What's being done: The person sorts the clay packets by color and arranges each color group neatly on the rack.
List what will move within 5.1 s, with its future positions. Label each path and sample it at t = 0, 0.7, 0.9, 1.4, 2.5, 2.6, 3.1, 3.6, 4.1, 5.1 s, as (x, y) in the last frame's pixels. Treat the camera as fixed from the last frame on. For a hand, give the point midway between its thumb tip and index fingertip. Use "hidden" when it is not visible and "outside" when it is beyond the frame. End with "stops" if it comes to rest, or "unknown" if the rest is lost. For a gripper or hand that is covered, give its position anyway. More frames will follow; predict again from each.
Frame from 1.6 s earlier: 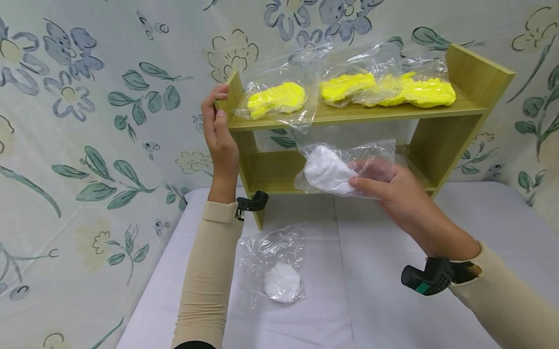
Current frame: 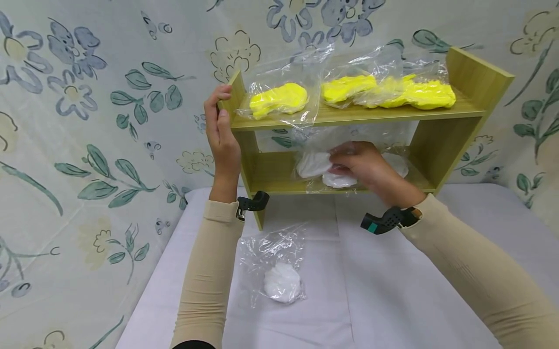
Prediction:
white clay packet in clear bag: (314, 164) (310, 173) (311, 173) (308, 177) stops
right hand: (337, 157) (345, 158) (350, 157) (357, 167) (356, 211) (356, 216) (339, 241) (323, 259) (311, 275) (297, 284)

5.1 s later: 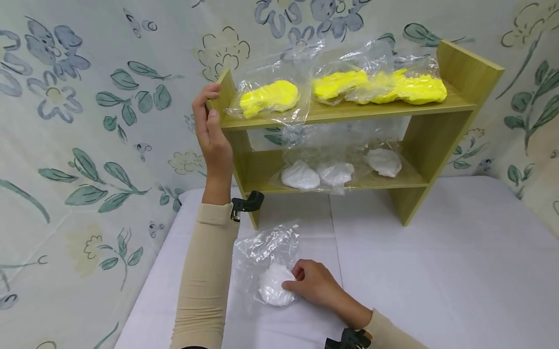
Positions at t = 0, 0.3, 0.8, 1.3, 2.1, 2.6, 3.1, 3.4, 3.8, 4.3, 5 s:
round white clay packet in clear bag: (276, 283) (284, 279) (297, 263) (302, 256) (313, 258) (332, 256) (349, 246) (348, 226) (338, 197) (316, 173) (293, 163)
right hand: (293, 284) (299, 277) (309, 258) (313, 254) (328, 254) (350, 254) (368, 245) (366, 224) (354, 194) (333, 167) (310, 154)

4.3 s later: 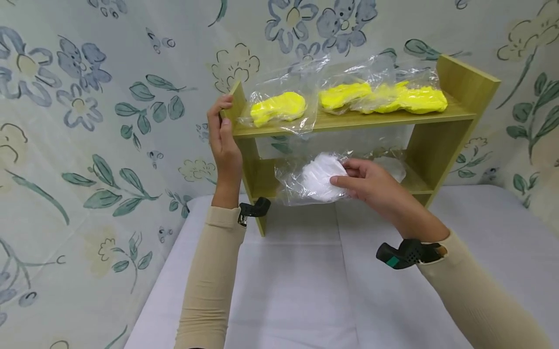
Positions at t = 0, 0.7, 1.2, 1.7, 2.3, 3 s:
round white clay packet in clear bag: (322, 177) (300, 168) (297, 167) (292, 167) stops
right hand: (338, 173) (316, 161) (310, 160) (303, 159) (308, 158) (343, 166)

